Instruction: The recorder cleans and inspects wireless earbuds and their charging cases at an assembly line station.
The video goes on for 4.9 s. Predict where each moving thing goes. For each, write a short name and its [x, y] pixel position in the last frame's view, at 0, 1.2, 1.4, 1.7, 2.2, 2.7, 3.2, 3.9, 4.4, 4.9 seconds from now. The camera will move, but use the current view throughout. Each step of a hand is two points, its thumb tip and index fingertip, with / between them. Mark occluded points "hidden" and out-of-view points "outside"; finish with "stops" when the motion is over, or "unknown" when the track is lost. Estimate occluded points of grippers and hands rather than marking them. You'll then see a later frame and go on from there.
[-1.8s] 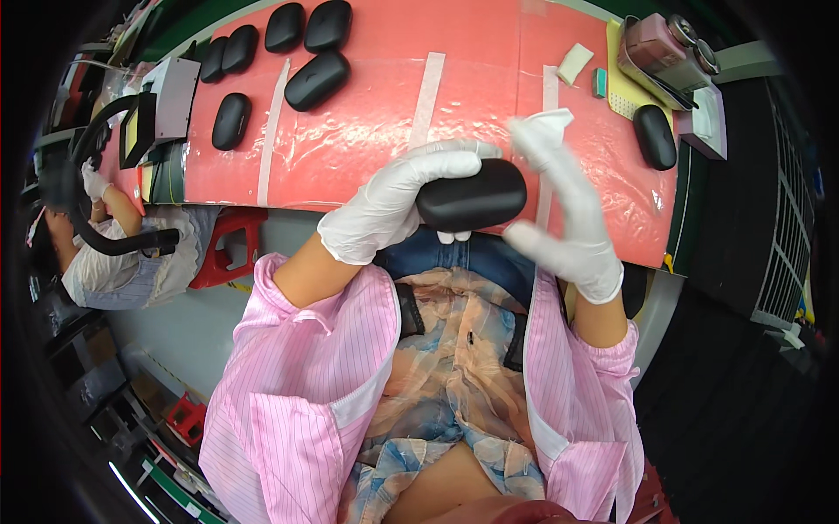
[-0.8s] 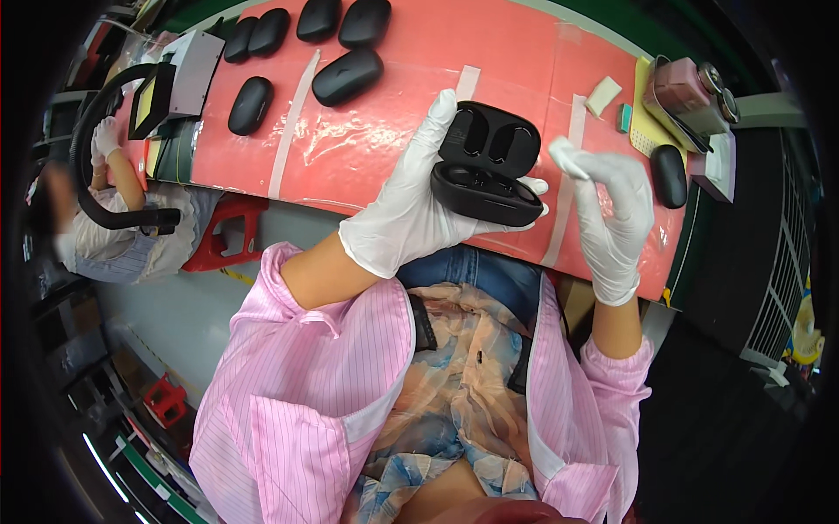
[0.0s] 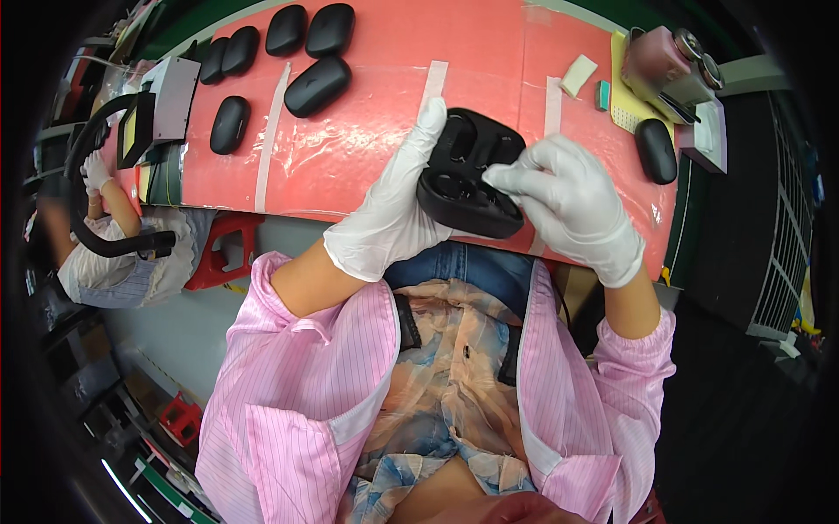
black earbud charging case: [472, 174] [466, 166] [470, 171] [466, 200] [494, 157] [493, 163] [474, 182] [469, 130] [483, 141] [473, 152]
white cleaning cloth: [498, 176] [578, 139] [440, 196] [516, 161] [486, 166] [525, 160] [571, 124] [480, 179] [495, 217] [502, 222]
left hand: [426, 100]/[505, 138] [448, 130]/[472, 131] [435, 138]/[471, 148] [443, 166]/[486, 174] [480, 185]/[485, 95] [490, 184]/[482, 83] [480, 162]/[497, 127] [431, 84]/[456, 77] [440, 89]/[487, 96] [437, 99]/[484, 102]
right hand: [545, 182]/[511, 169] [572, 157]/[574, 140] [512, 197]/[487, 178] [524, 186]/[512, 160] [510, 188]/[490, 156] [511, 195]/[500, 164] [568, 147]/[557, 117] [497, 201]/[480, 183] [520, 224]/[490, 204] [527, 224]/[497, 214]

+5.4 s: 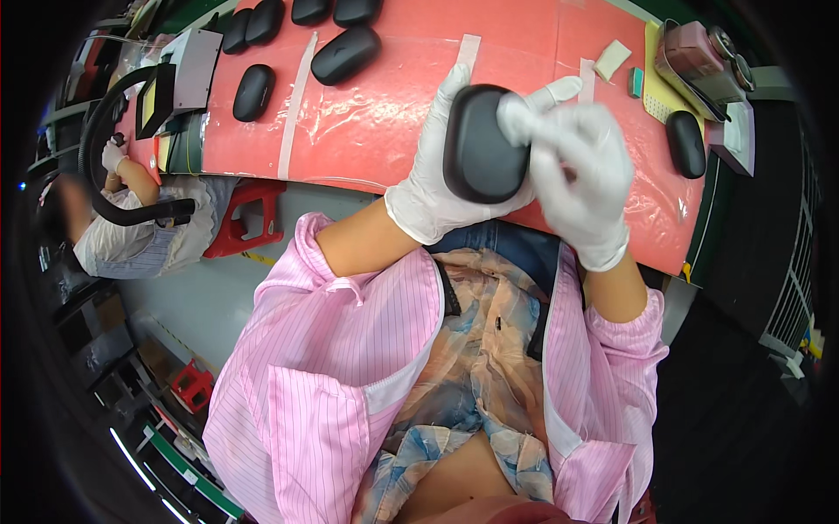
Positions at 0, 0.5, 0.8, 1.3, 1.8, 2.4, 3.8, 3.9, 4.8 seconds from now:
black earbud charging case: [486, 144] [489, 153] [457, 124] [683, 152] [650, 163] hidden hidden hidden hidden
white cleaning cloth: [515, 118] [525, 110] [555, 185] [584, 149] stops
black earbud charging case: hidden hidden hidden hidden hidden hidden outside outside [479, 38]
left hand: [511, 114]/[544, 86] [458, 61]/[571, 96] [403, 49]/[522, 49] [540, 118]/[537, 72] [538, 134]/[542, 111] [529, 150]/[536, 131] outside outside [480, 41]/outside
right hand: [543, 146]/[516, 112] [565, 138]/[541, 102] [558, 203]/[542, 173] [686, 176]/[693, 151] [653, 178]/[662, 160] unknown

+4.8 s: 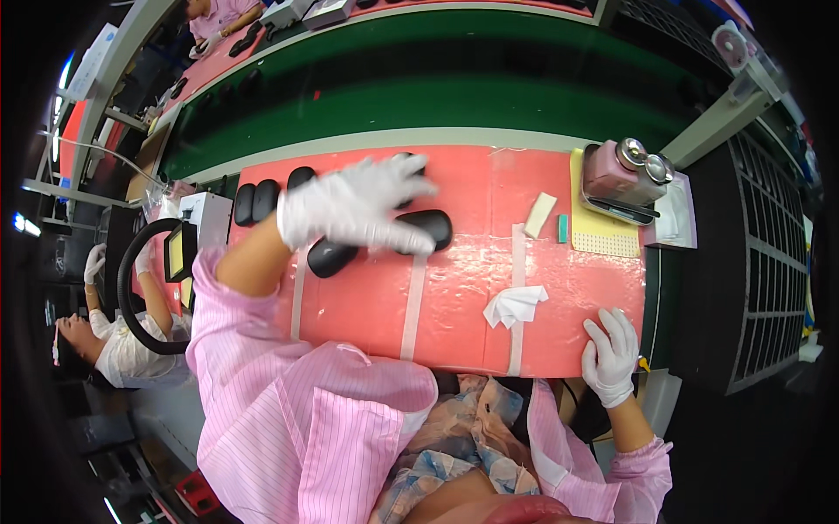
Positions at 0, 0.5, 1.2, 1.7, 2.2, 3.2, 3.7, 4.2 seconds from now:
white cleaning cloth: [514, 305] [514, 305] [514, 305] [514, 305] [514, 305] [514, 305] [475, 304] [467, 315]
black earbud charging case: hidden [507, 42] [476, 340] [482, 351] [492, 336] [430, 351] [286, 342] [244, 332]
left hand: [421, 240]/[435, 177] [506, 69]/[509, 45] [464, 370]/[476, 305] [474, 400]/[468, 329] [487, 387]/[479, 320] [342, 338]/[465, 308] [257, 342]/[285, 329] [225, 337]/[231, 331]
right hand: [597, 341]/[591, 322] [594, 348]/[589, 333] [494, 377]/[504, 314] [525, 354]/[530, 290] [511, 365]/[511, 358] [607, 327]/[609, 306] [496, 304]/[486, 294] [488, 314]/[473, 305]

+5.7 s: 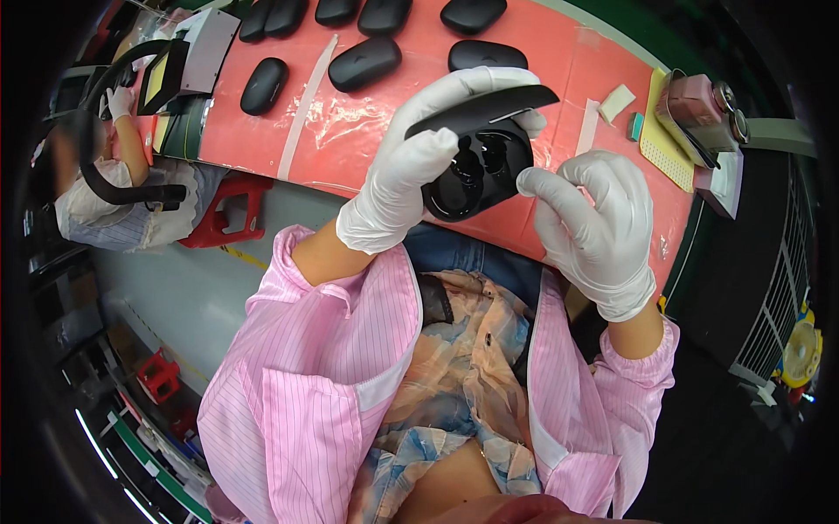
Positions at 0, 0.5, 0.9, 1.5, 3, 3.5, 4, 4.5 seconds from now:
white cleaning cloth: [528, 181] [537, 182] [532, 211] [526, 209] [566, 202] [555, 226] [565, 218] [547, 241]
black earbud charging case: [477, 152] [489, 175] [490, 163] [486, 154] [498, 170] [494, 168] [498, 181] [496, 178]
left hand: [436, 114]/[519, 75] [431, 91]/[531, 119] [422, 87]/[543, 112] [419, 81]/[517, 101] [439, 89]/[536, 129] [433, 90]/[530, 128] [447, 96]/[538, 141] [437, 95]/[538, 143]
right hand: [555, 197]/[531, 175] [563, 198]/[536, 184] [566, 205]/[554, 192] [546, 213]/[535, 194] [574, 214]/[562, 200] [560, 234]/[546, 223] [568, 226]/[558, 218] [560, 247]/[545, 234]

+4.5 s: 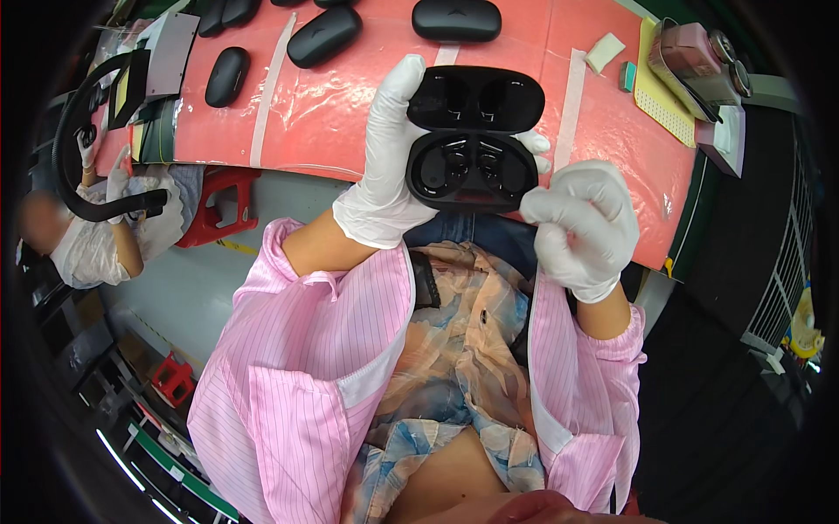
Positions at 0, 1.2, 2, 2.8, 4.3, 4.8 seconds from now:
white cleaning cloth: [534, 204] [555, 73] [517, 130] [540, 112] [535, 111] [593, 102]
black earbud charging case: [475, 138] [495, 172] [494, 131] [524, 118] [495, 128] [484, 142]
left hand: [397, 55]/[520, 97] [445, 58]/[542, 127] [463, 93]/[503, 105] [499, 147]/[506, 60] [450, 67]/[509, 82] [452, 61]/[509, 91]
right hand: [554, 209]/[535, 196] [579, 105]/[552, 76] [539, 160]/[520, 141] [540, 148]/[529, 106] [543, 147]/[525, 116] [587, 128]/[581, 85]

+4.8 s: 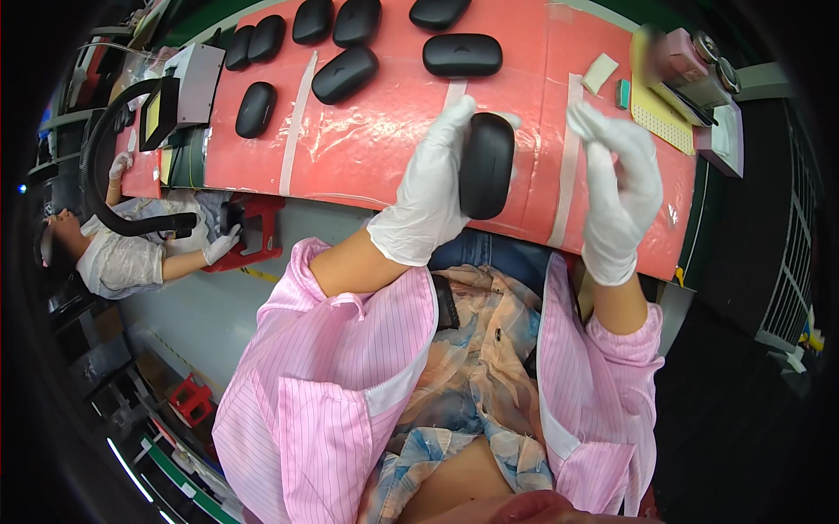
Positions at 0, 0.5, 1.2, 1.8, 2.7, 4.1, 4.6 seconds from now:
white cleaning cloth: [581, 121] [544, 175] [474, 224] [550, 155] [550, 155] [550, 155] [528, 147]
black earbud charging case: [486, 165] [479, 168] [464, 171] [576, 153] [671, 156] stops
black earbud charging case: [461, 55] [461, 55] [461, 55] [461, 55] [489, 190] [475, 177] [335, 252]
left hand: [457, 95]/[510, 119] [436, 88]/[543, 115] [431, 87]/[549, 111] [522, 128]/[511, 56] [461, 180]/[510, 157] [459, 131]/[527, 144] [257, 244]/[371, 206]
right hand: [582, 146]/[570, 107] [557, 191]/[535, 168] [517, 233]/[479, 215] [579, 183]/[611, 129] [521, 207]/[529, 146] [681, 238]/[683, 229] [543, 155]/[547, 138]

